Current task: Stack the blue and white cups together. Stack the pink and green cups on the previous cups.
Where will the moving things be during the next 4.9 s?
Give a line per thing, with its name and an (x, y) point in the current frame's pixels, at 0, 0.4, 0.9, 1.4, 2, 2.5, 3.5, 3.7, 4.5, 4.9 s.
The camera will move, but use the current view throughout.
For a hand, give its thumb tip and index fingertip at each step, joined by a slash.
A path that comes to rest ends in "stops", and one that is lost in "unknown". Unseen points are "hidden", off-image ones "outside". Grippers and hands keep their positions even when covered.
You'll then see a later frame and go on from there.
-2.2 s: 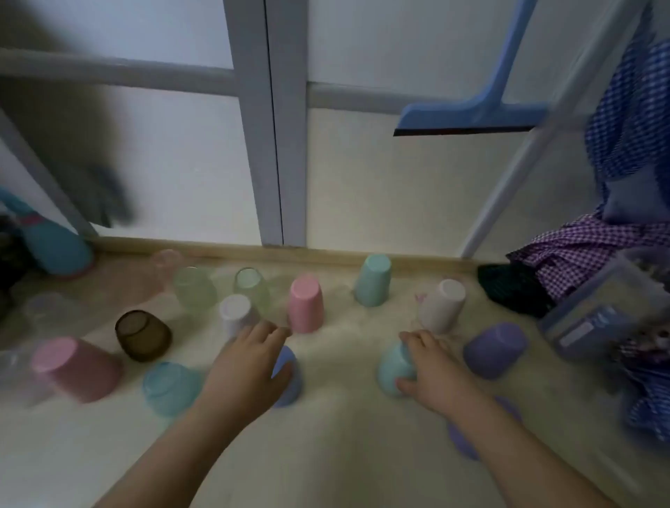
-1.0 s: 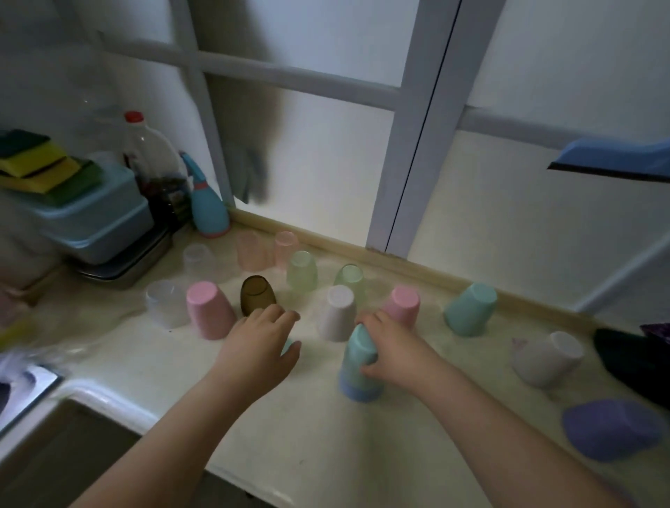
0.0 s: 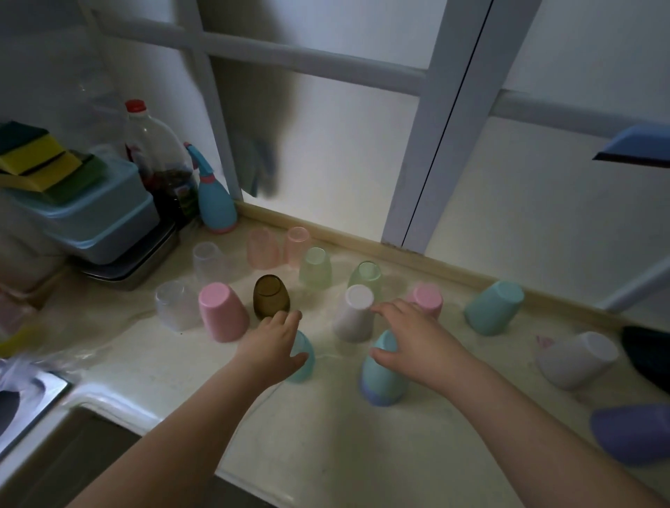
white opaque cup: (355, 313) (359, 315) (369, 304) (385, 289) (399, 357) (396, 375) stops
pink opaque cup: (425, 301) (416, 309) (419, 310) (414, 314) (471, 295) (419, 312) (410, 339) stops
mint green opaque cup: (494, 307) (494, 307) (494, 307) (494, 307) (494, 307) (494, 307) (494, 307) (494, 307) (509, 307) (504, 327)
white opaque cup: (577, 359) (577, 359) (577, 359) (577, 359) (577, 359) (577, 359) (577, 359) (577, 359) (578, 350) (606, 352)
left hand: (310, 349)/(301, 312) (366, 310)/(364, 270) (378, 302)/(374, 271) (401, 286)/(406, 238) (423, 364)/(431, 314) (379, 317)/(376, 279) (591, 326)/(576, 298) (579, 355)/(561, 332) (540, 312)/(530, 279) (527, 315)/(523, 290)
right hand: (366, 346)/(368, 303) (416, 311)/(423, 283) (429, 316)/(434, 285) (428, 315)/(418, 286) (487, 312)/(483, 251) (438, 325)/(419, 265) (632, 379)/(644, 334) (653, 402)/(666, 358) (592, 356)/(586, 323) (620, 357)/(615, 318)

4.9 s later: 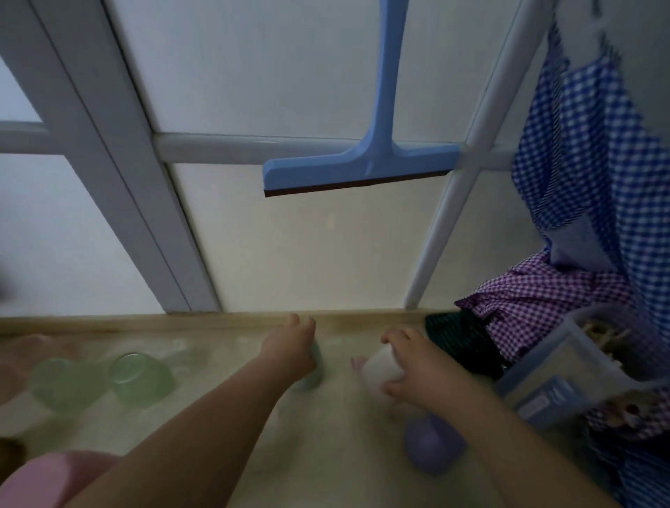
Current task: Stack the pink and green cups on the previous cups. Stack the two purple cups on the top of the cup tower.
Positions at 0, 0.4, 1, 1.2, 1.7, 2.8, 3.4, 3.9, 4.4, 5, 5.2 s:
mint green opaque cup: (311, 367) (253, 327) outside outside outside outside stops
white opaque cup: (381, 372) (327, 346) (50, 451) (53, 475) (68, 474) (95, 507) stops
purple cup: (432, 443) (432, 443) (432, 443) (432, 443) (432, 443) (432, 443) (432, 443) (440, 453) outside outside outside
purple cup: outside outside outside outside outside outside outside (496, 506) (247, 328) outside outside
left hand: (310, 357)/(307, 326) (252, 339)/(258, 270) outside outside outside outside/(364, 454) (432, 466)/(432, 408) (446, 469)/(442, 410) outside unknown
right hand: (380, 383)/(376, 335) (313, 371)/(304, 301) outside outside outside outside outside/(471, 485) outside/(505, 454) (171, 454)/(171, 288) unknown

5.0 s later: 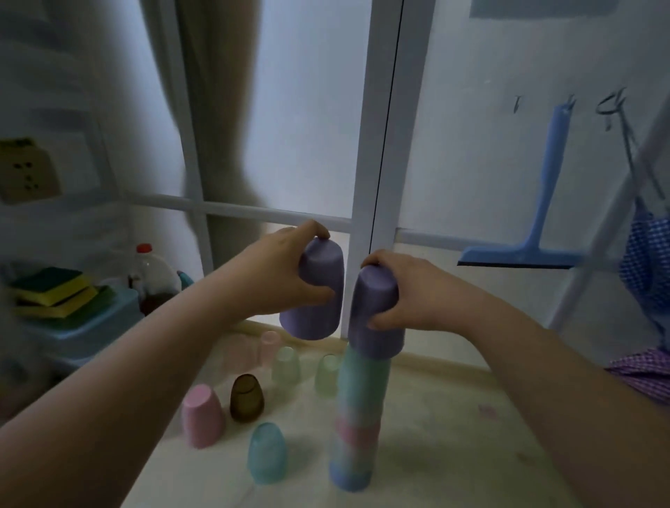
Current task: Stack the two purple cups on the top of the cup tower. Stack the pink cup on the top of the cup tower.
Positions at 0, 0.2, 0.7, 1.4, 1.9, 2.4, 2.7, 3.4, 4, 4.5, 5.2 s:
purple cup: (315, 290) (308, 301) (335, 269) (369, 318) (365, 338) stops
purple cup: (376, 312) (367, 339) (361, 370) stops
pink opaque cup: (203, 416) (203, 416) (203, 416) (203, 416) (203, 416) (203, 416) (203, 416) (210, 418) (190, 359) (297, 225) (375, 288)
left hand: (336, 287)/(335, 231) (328, 298)/(322, 243) (356, 265)/(342, 212) (384, 300)/(373, 248) (232, 403)/(227, 373) (184, 403)/(187, 372) (193, 391)/(197, 365) (203, 408)/(206, 377) (186, 353)/(188, 319) (309, 203)/(301, 158) (401, 273)/(387, 227)
right hand: (368, 322)/(359, 271) (359, 347)/(353, 297) (379, 344)/(381, 279) (422, 368)/(419, 335) (295, 464)/(290, 427) (238, 459)/(248, 411) (245, 460)/(253, 426) (249, 449)/(256, 420) (224, 388)/(236, 362) (367, 298)/(370, 263) (421, 334)/(422, 305)

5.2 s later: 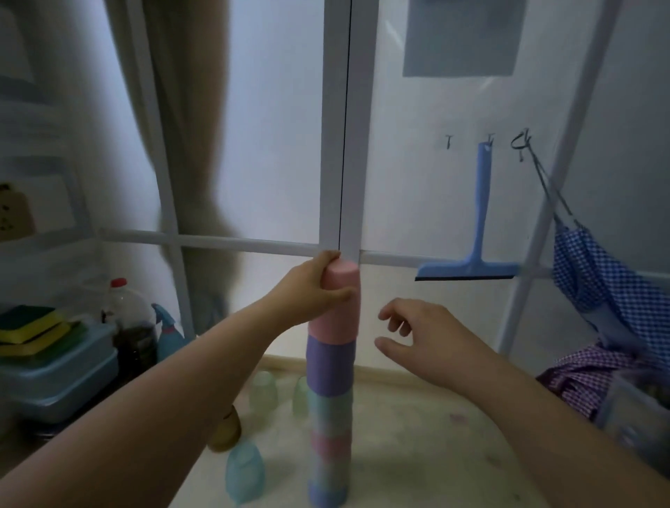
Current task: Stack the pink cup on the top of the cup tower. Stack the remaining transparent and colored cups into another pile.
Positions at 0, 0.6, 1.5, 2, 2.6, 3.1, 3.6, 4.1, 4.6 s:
pink opaque cup: (336, 303) (336, 317) stops
translucent blue cup: (245, 471) (245, 471) (232, 434) (215, 418) (215, 414) (216, 429) stops
clear plastic cup: (133, 450) (133, 450) (133, 450) (133, 450) (135, 455) (214, 379) (221, 404) (219, 413) (219, 413)
translucent green cup: (263, 392) (263, 392) (263, 392) (263, 392) (263, 392) (263, 392) (263, 392) (261, 386) (257, 363)
left hand: (353, 286)/(340, 248) (211, 348)/(210, 325) (138, 413)/(144, 390) (130, 421)/(133, 399) (138, 443)/(137, 414) (209, 374)/(210, 348) (219, 388)/(219, 361) (174, 384)/(177, 365) (173, 390)/(168, 364)
right hand: (368, 335)/(370, 311) (230, 381)/(234, 357) (222, 432)/(227, 405) (200, 423)/(211, 389) (192, 422)/(214, 375) (222, 404)/(236, 377) (228, 404)/(243, 377) (244, 395)/(261, 365) (240, 368)/(257, 340)

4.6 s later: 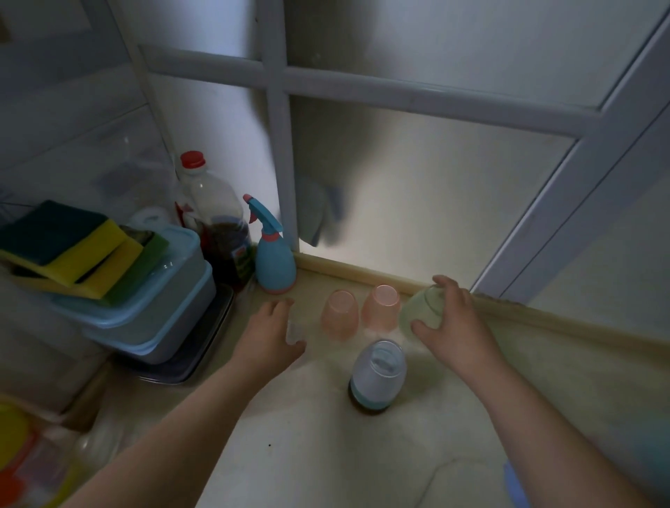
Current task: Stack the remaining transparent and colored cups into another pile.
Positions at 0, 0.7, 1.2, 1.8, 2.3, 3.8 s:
translucent green cup: (423, 311) (407, 328) (377, 354) (381, 369) stops
clear plastic cup: (290, 330) (312, 319) (314, 330) (395, 316) (385, 349) (385, 349)
translucent pink cup: (339, 313) (339, 313) (339, 313) (339, 313) (339, 313) (297, 300)
left hand: (308, 339)/(290, 296) (330, 334)/(316, 274) (338, 345)/(315, 281) (426, 333)/(400, 279) (364, 317)/(351, 294) (324, 315)/(302, 260)
right hand: (412, 325)/(431, 279) (404, 353)/(421, 289) (369, 378)/(380, 312) (428, 373)/(433, 335) (435, 370)/(441, 335) (455, 345)/(498, 337)

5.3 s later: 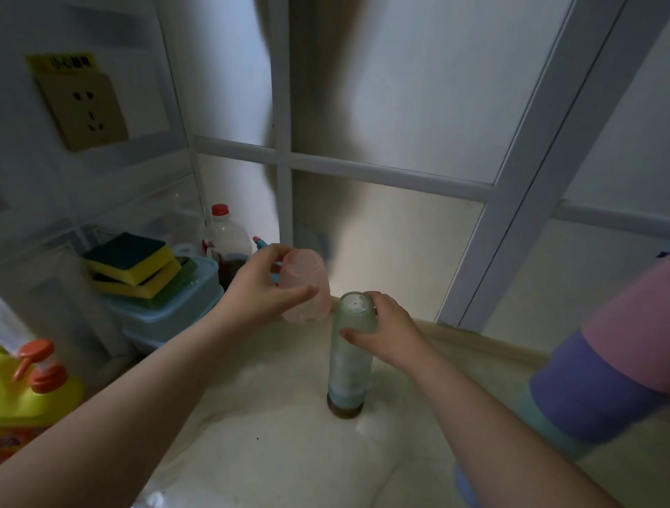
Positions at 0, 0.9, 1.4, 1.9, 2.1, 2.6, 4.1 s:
translucent green cup: (354, 325) (355, 343) stops
translucent pink cup: (305, 285) (365, 304) (359, 316) stops
translucent pink cup: (366, 324) (366, 324) (366, 324) (366, 324) (367, 319) (378, 315) (364, 285)
left hand: (319, 285)/(301, 250) (382, 309)/(369, 268) (326, 293)/(326, 278) (276, 325)/(289, 305) (263, 324)/(284, 301) (265, 325)/(282, 302) (319, 267)/(319, 248)
right hand: (340, 331)/(356, 297) (392, 321)/(397, 296) (392, 330)/(398, 312) (381, 326)/(385, 310) (356, 330)/(361, 313) (365, 319)/(374, 306) (355, 289)/(374, 246)

